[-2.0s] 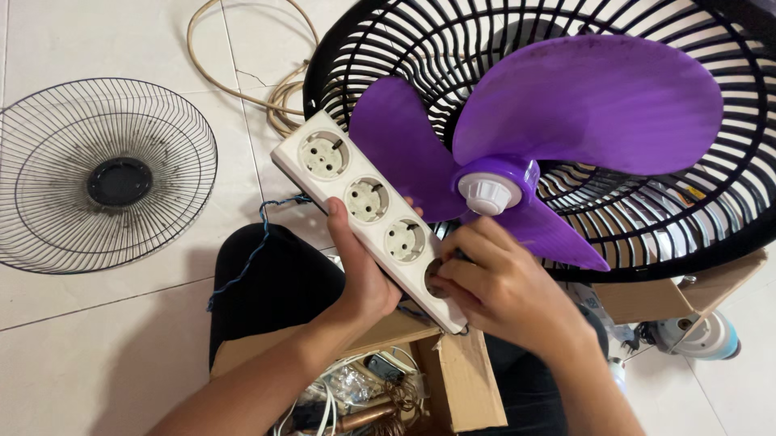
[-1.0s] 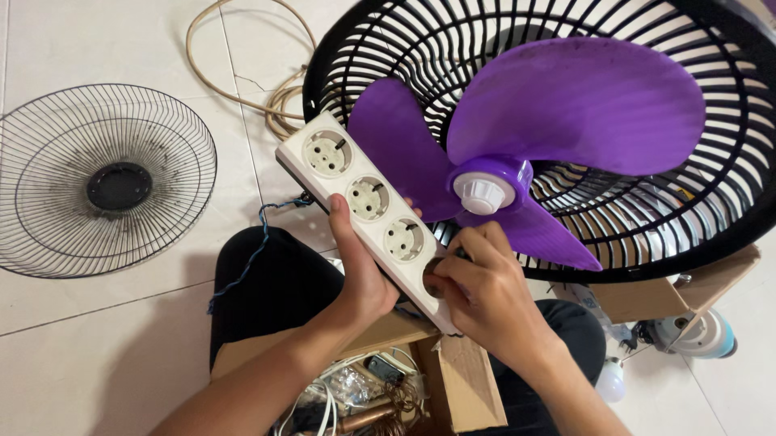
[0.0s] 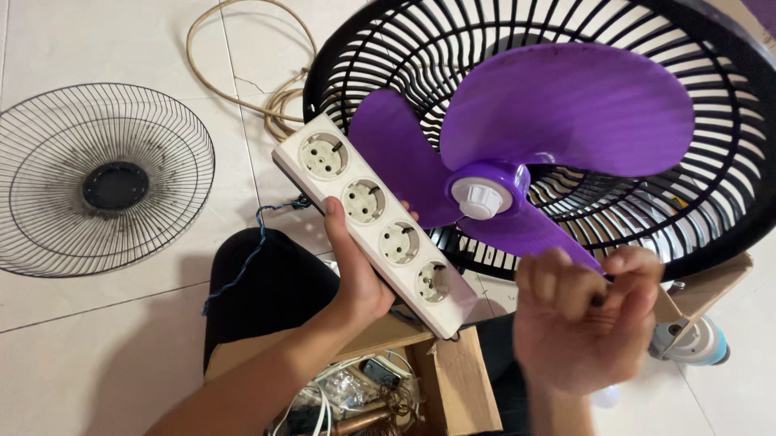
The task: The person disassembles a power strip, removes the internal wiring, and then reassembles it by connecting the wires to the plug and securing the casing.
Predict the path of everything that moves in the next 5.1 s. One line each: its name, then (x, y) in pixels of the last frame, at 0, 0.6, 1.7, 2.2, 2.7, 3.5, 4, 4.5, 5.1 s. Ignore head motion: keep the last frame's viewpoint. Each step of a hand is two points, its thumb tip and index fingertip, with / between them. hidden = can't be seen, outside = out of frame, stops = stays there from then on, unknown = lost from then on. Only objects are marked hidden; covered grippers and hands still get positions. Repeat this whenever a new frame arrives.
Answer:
small black-handled screwdriver: (604, 281) (473, 291) (468, 277) (468, 277) (469, 275) (467, 274) (466, 271) (556, 263) hidden
right hand: (650, 297)/(602, 284) (569, 273)/(539, 294) (486, 278)/(504, 268) (494, 287)/(506, 274) (494, 275)/(511, 270) (496, 279)/(507, 267) (489, 275)/(501, 264) (577, 261)/(592, 255) (429, 281)/(432, 272)

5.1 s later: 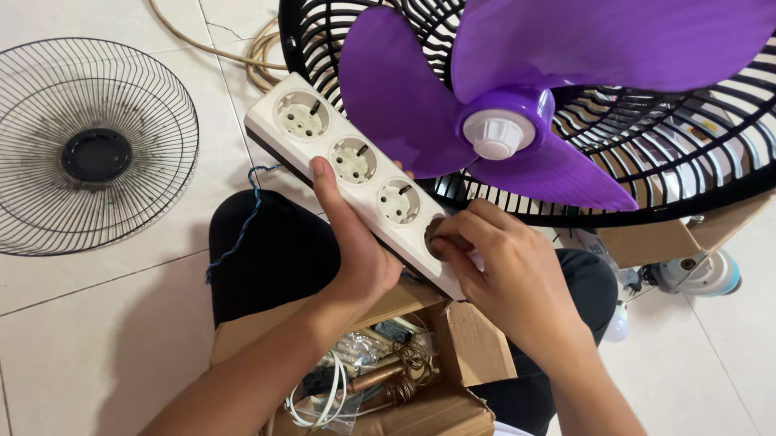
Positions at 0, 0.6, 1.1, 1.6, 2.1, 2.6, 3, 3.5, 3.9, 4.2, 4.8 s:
white four-socket power strip cover: (367, 183) (322, 207) (344, 197) (366, 187) (376, 188) (383, 194) (386, 197) (449, 185) (619, 289) (561, 335) (512, 341)
black power strip base with brass contacts: (347, 206) hidden hidden hidden hidden hidden hidden (377, 195) (384, 193) (381, 188) (364, 179)
left hand: (309, 171)/(385, 160) (355, 195)/(371, 155) unknown
right hand: (438, 245)/(440, 235) (656, 381)/(647, 384) (631, 387)/(640, 409) (454, 295)/(503, 214) (447, 275)/(502, 245) (446, 271)/(507, 263) (454, 272)/(519, 280) (493, 285)/(563, 286) (616, 400)/(603, 311) (603, 416)/(564, 354) (536, 405)/(580, 403)

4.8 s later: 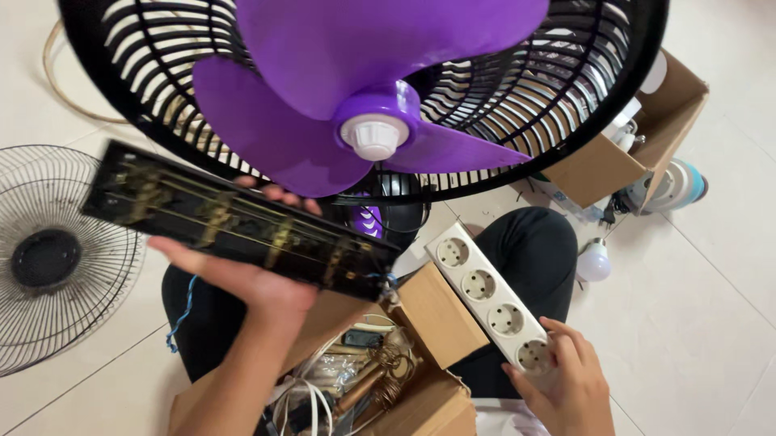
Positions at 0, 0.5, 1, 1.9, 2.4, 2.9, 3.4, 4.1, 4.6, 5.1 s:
black power strip base with brass contacts: (246, 223) (255, 224) (200, 228) (218, 238) (211, 244) (219, 238) (223, 248) (206, 237) (204, 235) (202, 230)
flat black two-pin plug on black cord: hidden hidden hidden hidden hidden hidden hidden (440, 244) (409, 204) (345, 273)
left hand: (151, 249)/(247, 186) (155, 245)/(254, 184) (95, 263)/(197, 187) (101, 254)/(192, 201) (109, 253)/(202, 204) (117, 258)/(206, 201) (117, 258)/(214, 202) (108, 258)/(211, 194) (106, 250)/(206, 195) (106, 245)/(204, 195)
right hand: (509, 367)/(547, 351) (481, 195)/(483, 183) (411, 216)/(422, 197) (391, 240)/(396, 228) (397, 221)/(399, 220) (411, 184)/(415, 181) (430, 185)/(447, 169) (450, 279)/(465, 261) (428, 223)/(439, 208) (369, 283)/(378, 277)

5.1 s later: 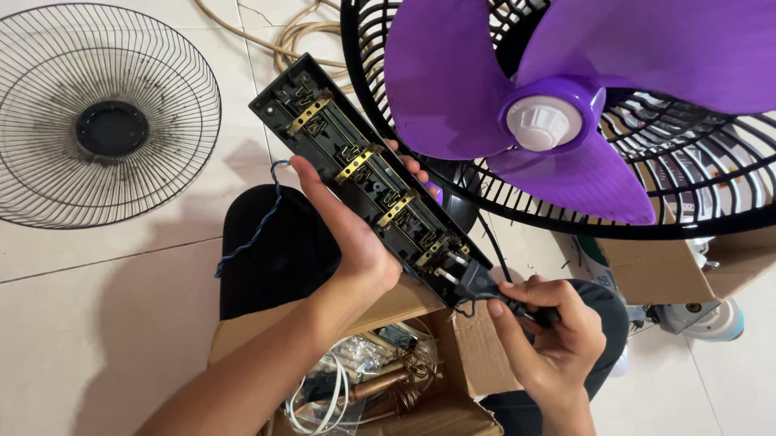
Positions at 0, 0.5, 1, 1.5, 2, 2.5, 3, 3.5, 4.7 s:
black power strip base with brass contacts: (372, 185) (371, 184) (371, 184) (370, 184) (372, 182) (372, 181) (373, 181) (371, 182) (393, 194)
flat black two-pin plug on black cord: (475, 281) (542, 286) (501, 301) (493, 288) (494, 299) (515, 307) (515, 301) (523, 300) hidden
left hand: (286, 161)/(390, 154) (284, 161)/(388, 152) (283, 162)/(387, 151) (283, 161)/(387, 151) (286, 162)/(390, 150) (285, 159)/(392, 149) (288, 160)/(392, 148) (287, 164)/(390, 153) (295, 153)/(403, 146)
right hand: (496, 301)/(513, 299) (555, 302)/(574, 304) (522, 314)/(541, 318) (510, 305)/(532, 306) (527, 310)/(538, 308) (555, 317)/(556, 319) (559, 311)/(558, 310) (565, 311)/(565, 310) (484, 251)/(480, 234)

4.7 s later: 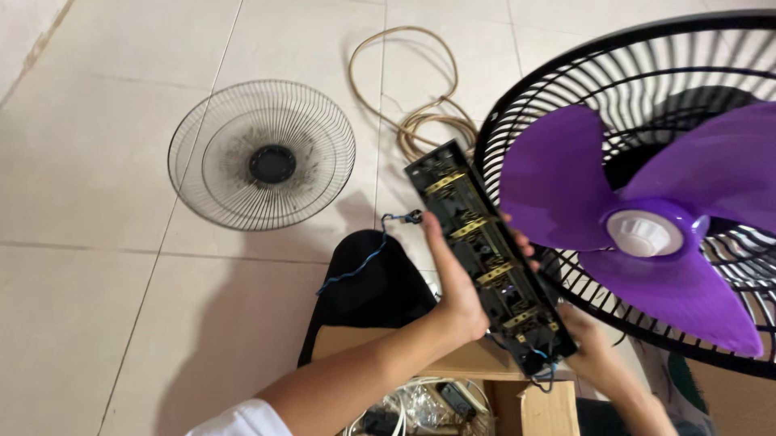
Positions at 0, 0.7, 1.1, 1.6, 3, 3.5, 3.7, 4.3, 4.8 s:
black power strip base with brass contacts: (489, 258) (430, 221) (380, 208) (415, 223) (423, 234) (459, 245) (443, 232) (479, 277) (469, 278)
round black plug on twisted blue-black wire: (413, 217) (413, 217) (413, 217) hidden (528, 206) (722, 348) outside outside (592, 416)
left hand: (419, 213)/(503, 222) (358, 188)/(435, 186) (320, 167)/(393, 174) (370, 164)/(433, 194) (342, 196)/(431, 188) (390, 184)/(477, 202) (375, 184)/(457, 196) (418, 218)/(497, 239) (417, 263)/(499, 260)
right hand: (555, 342)/(553, 323) (478, 302)/(472, 306) (486, 286)/(470, 294) (427, 248)/(422, 236) (499, 215)/(483, 211) (664, 310)/(653, 304) outside outside outside

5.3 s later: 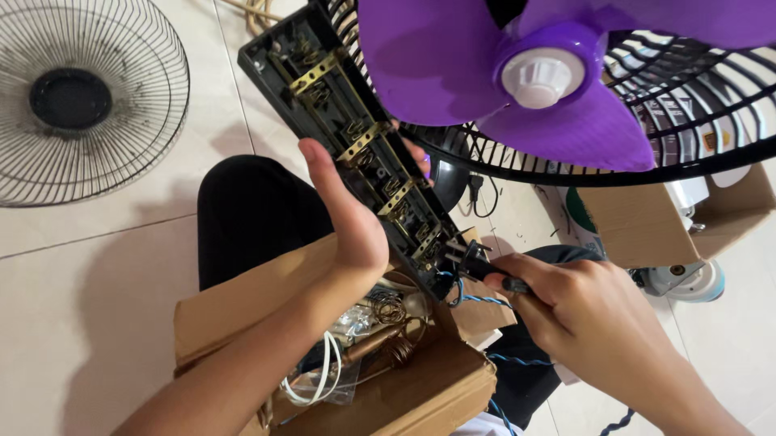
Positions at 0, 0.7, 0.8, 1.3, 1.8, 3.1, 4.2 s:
left hand: (296, 146)/(395, 133) (302, 150)/(400, 130) (303, 149)/(401, 131) (303, 148)/(401, 132) (304, 151)/(400, 134) (327, 174)/(415, 159) (334, 167)/(421, 151)
right hand: (512, 292)/(498, 273) (506, 284)/(491, 265) (504, 285)/(489, 265) (504, 286)/(488, 259) (500, 283)/(484, 260) (501, 293)/(483, 258) (502, 301)/(499, 279)

